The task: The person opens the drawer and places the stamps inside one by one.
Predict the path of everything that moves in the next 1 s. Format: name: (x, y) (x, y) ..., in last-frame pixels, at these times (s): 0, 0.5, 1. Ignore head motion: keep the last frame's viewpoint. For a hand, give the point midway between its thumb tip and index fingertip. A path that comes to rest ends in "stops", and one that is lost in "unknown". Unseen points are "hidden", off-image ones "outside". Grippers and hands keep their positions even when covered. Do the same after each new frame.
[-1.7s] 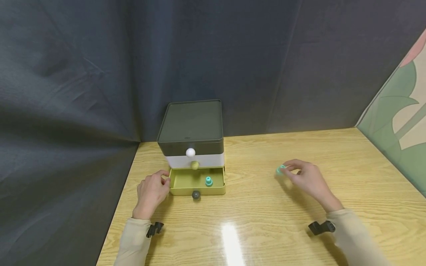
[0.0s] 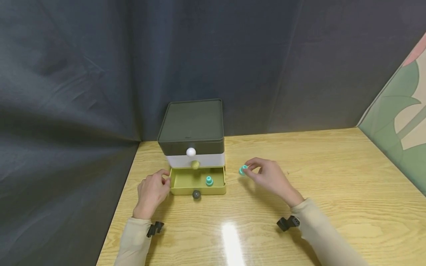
small teal stamp: (243, 171) (230, 171) (221, 171)
right hand: (248, 170) (235, 171) (227, 171)

